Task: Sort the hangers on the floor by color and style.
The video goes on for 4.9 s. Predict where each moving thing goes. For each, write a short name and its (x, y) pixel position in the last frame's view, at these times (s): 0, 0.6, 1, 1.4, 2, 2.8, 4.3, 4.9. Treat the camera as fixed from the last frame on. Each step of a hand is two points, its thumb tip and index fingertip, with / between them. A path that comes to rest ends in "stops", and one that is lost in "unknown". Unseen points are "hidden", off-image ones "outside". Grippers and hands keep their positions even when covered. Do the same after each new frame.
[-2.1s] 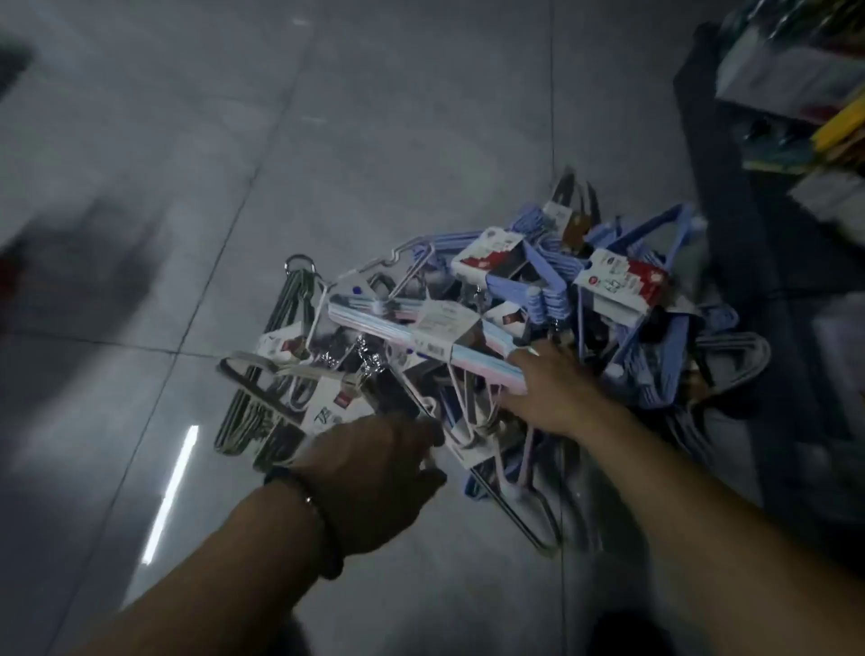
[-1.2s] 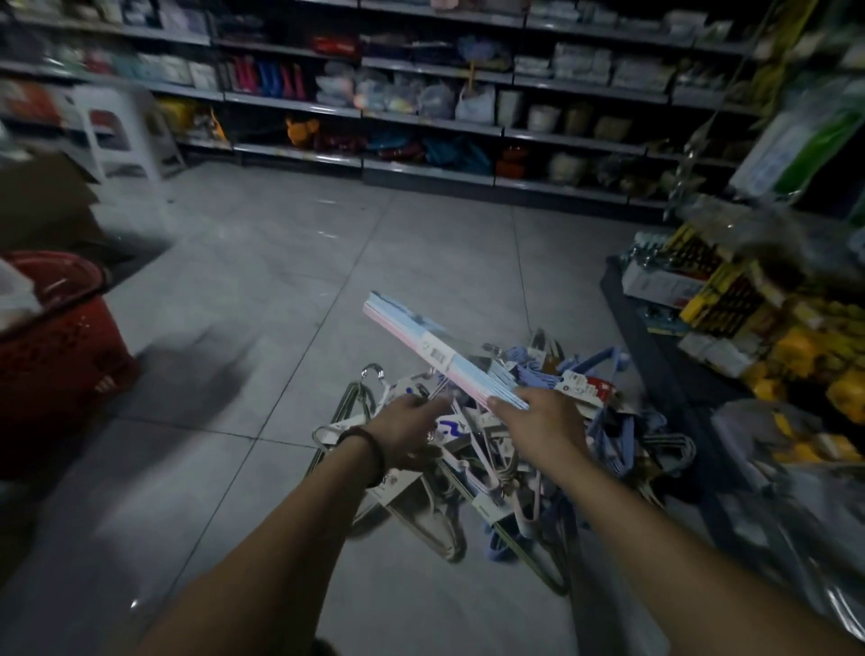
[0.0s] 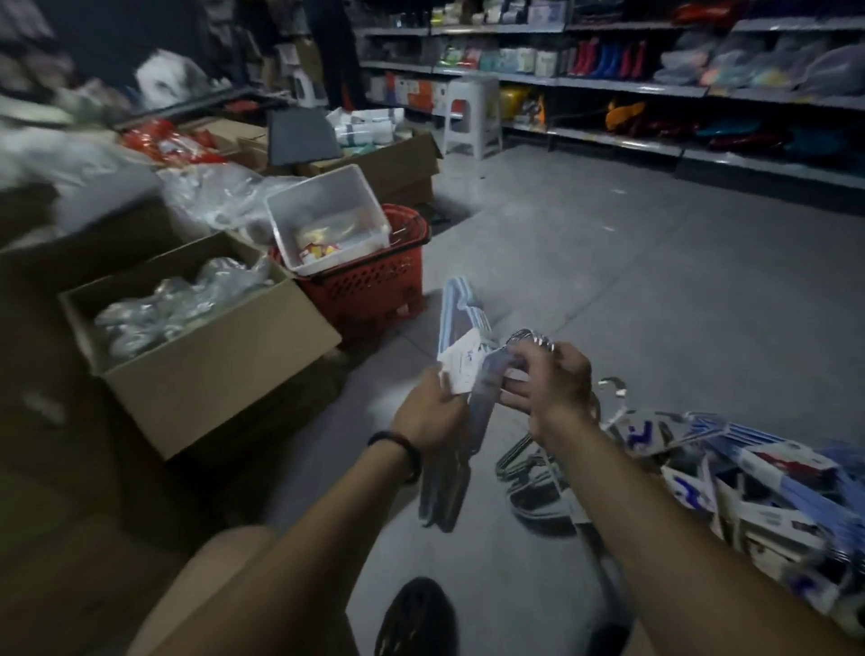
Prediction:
pastel pink and blue hanger bundle: (462, 372) (374, 468) (398, 489) (394, 515) (385, 492) stops
pastel pink and blue hanger bundle: (646, 436) (646, 436) (646, 436) (646, 436) (646, 436) (636, 436) (523, 298) (409, 449)
left hand: (481, 390)/(475, 380) (363, 489)/(359, 494) (375, 493)/(384, 501) (360, 544)/(363, 532) (573, 499)/(576, 502) (622, 433)/(617, 431) (531, 328)/(536, 332) (381, 475)/(383, 476)
right hand: (510, 347)/(516, 350) (410, 473)/(430, 469) (386, 553)/(387, 534) (391, 567)/(390, 560) (653, 469)/(660, 482) (685, 459)/(685, 449) (573, 378)/(583, 366) (417, 518)/(422, 502)

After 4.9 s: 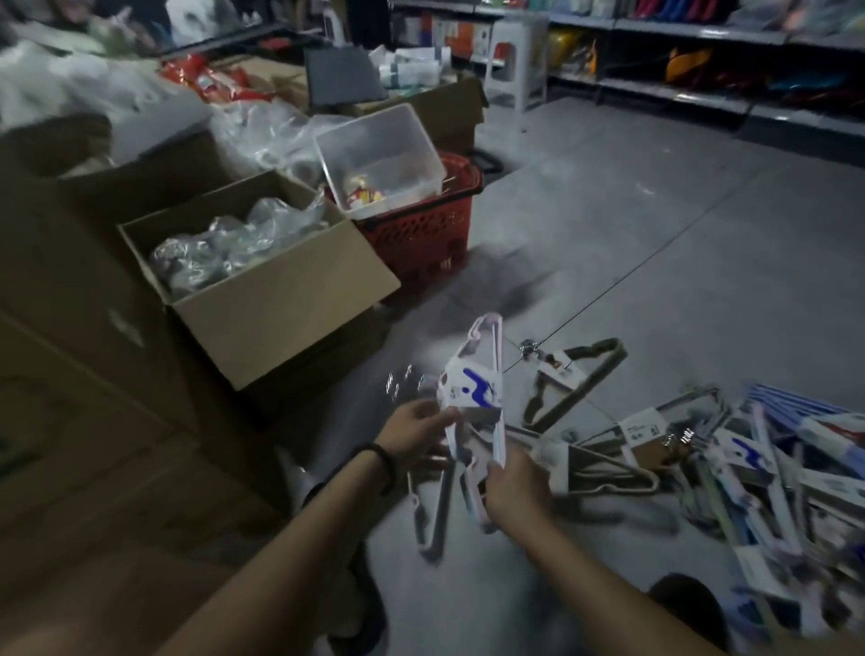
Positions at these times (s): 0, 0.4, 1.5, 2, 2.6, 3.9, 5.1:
pastel pink and blue hanger bundle: (476, 395) (430, 431) (427, 445) stops
beige hanger bundle: (551, 464) (551, 464) (546, 466) (532, 491) (510, 489) stops
gray hanger bundle with brown label: (651, 437) (651, 437) (651, 437) (651, 437) (651, 437) (647, 440) (641, 451)
left hand: (461, 414)/(459, 416) (422, 448)/(420, 435) (510, 487)/(494, 474) (517, 512)/(517, 515) (474, 493)/(473, 479) (589, 454)/(586, 432) (715, 520)/(695, 494)
right hand: (493, 458)/(494, 445) (433, 478)/(434, 477) (575, 467)/(581, 458) (591, 494)/(598, 494) (543, 565)/(550, 565) (637, 492)/(647, 486) (759, 524)/(784, 533)

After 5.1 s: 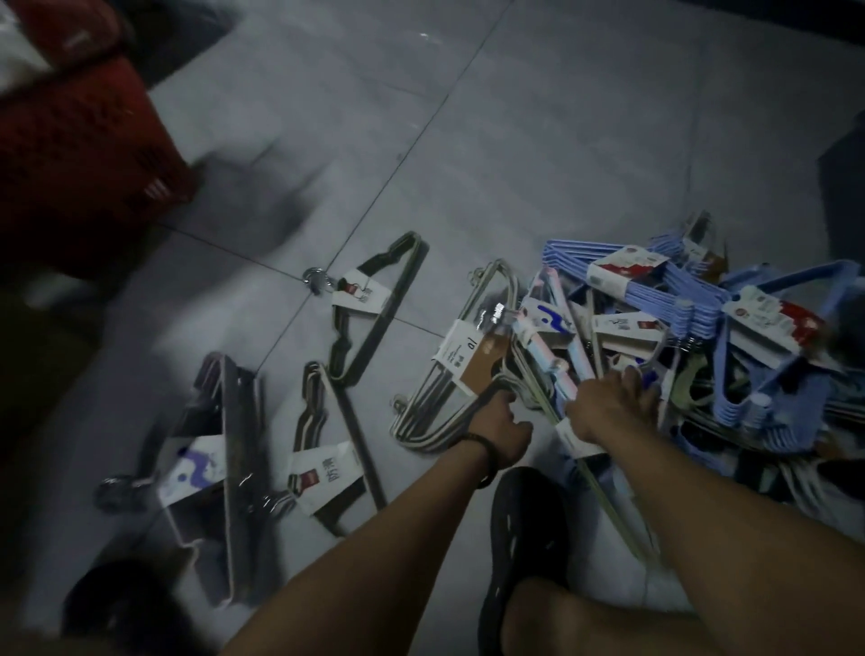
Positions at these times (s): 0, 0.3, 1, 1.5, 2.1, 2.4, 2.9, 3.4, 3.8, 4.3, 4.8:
pastel pink and blue hanger bundle: (551, 325) (572, 302) (315, 279) (32, 398) (135, 443) (186, 458) (200, 458) (191, 463) stops
left hand: (530, 425)/(511, 398) (503, 440)/(495, 417) outside/(59, 307) outside outside/(56, 522) (127, 546)/(133, 524) (155, 578)/(130, 501) (148, 549)/(135, 511) (362, 462)/(364, 455) (633, 473)/(630, 430) (646, 404)/(621, 400)
right hand: (570, 403)/(590, 398) (580, 321)/(595, 329) (329, 399)/(336, 379) outside/(7, 601) (122, 556)/(139, 531) (190, 534)/(213, 514) (202, 546)/(216, 529) (211, 540)/(233, 513) (540, 431)/(554, 422) (735, 475)/(760, 494) (658, 448)/(667, 425)

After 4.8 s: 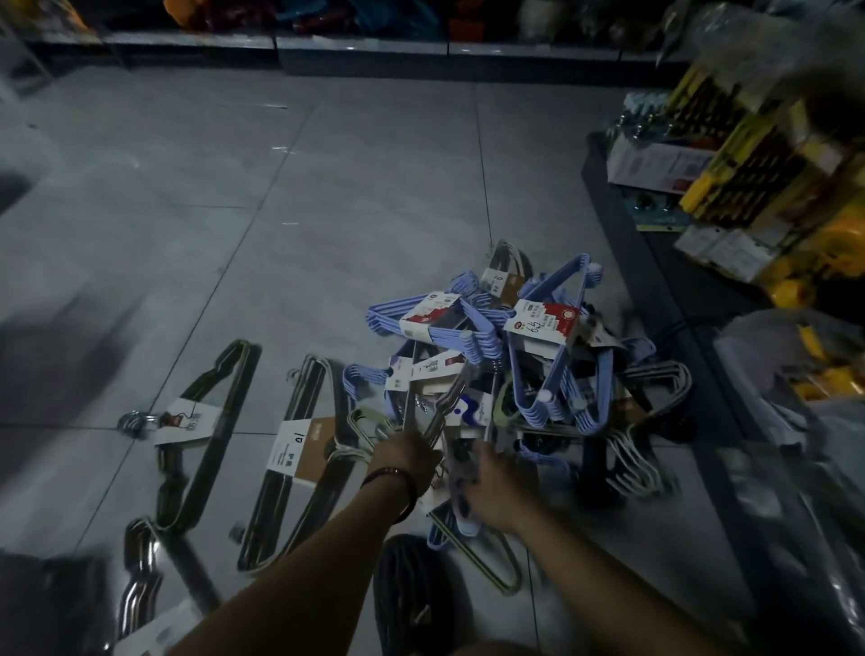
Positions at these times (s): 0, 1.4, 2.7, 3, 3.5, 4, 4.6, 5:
beige hanger bundle: (437, 379) (45, 582) outside outside (141, 581) (157, 651) outside (152, 641)
blue hanger bundle with red label: (432, 315) (279, 373) (209, 407) stops
left hand: (440, 444)/(426, 446) outside outside outside outside outside outside (275, 606)/(284, 603)
right hand: (466, 481)/(477, 453) (222, 452)/(207, 373) (21, 517)/(9, 604) (35, 564)/(63, 559) (130, 578)/(134, 576) (164, 626)/(168, 621) (166, 622)/(173, 627) (338, 444)/(364, 447)

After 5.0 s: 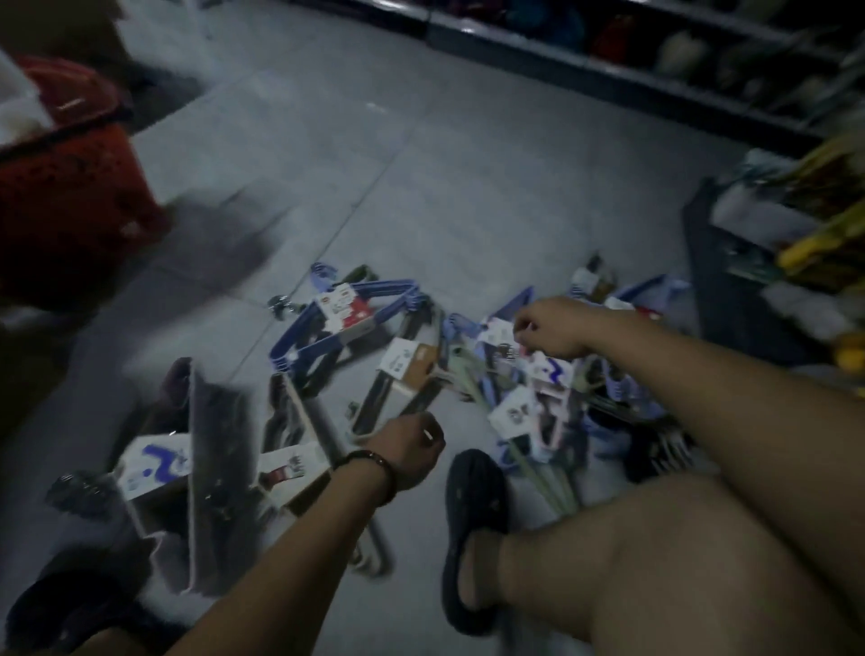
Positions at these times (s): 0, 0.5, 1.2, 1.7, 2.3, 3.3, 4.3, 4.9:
pastel pink and blue hanger bundle: (550, 372) (550, 372) (591, 347) (521, 263) (192, 362) (117, 414) (153, 451) (153, 451)
left hand: (442, 436)/(439, 440) (537, 445)/(543, 428) (537, 387)/(528, 388) (421, 334)/(383, 307) outside/(1, 407) outside/(4, 448) (196, 471)/(194, 463) (410, 442)/(398, 441)
right hand: (518, 340)/(528, 350) (582, 452)/(578, 431) (591, 382)/(581, 392) (582, 290)/(567, 298) (271, 399)/(251, 376) (155, 491)/(169, 487) (278, 494)/(290, 503) (506, 410)/(517, 425)

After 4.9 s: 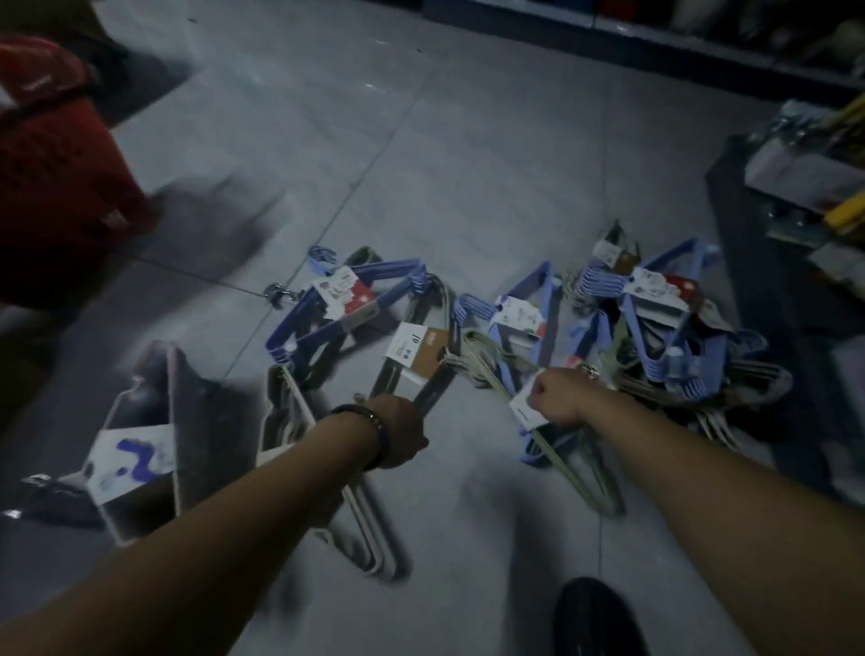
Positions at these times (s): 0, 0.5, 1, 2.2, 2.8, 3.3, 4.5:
light green hanger bundle: (531, 408) (539, 401) (519, 398) (456, 503) stops
blue hanger bundle with red label: (661, 291) (661, 291) (661, 291) (661, 291) (661, 291) (661, 291) (699, 268)
left hand: (422, 435)/(409, 434) (462, 507)/(446, 501) (486, 484)/(477, 489) (451, 537)/(444, 524) (496, 542)/(471, 518) (604, 411)/(584, 398) (613, 353)/(593, 358)
right hand: (530, 395)/(543, 411) (567, 517)/(586, 485) (541, 481)/(547, 512) (486, 582)/(481, 568) (652, 541)/(675, 563) (689, 396)/(700, 403) (733, 254)/(727, 276)

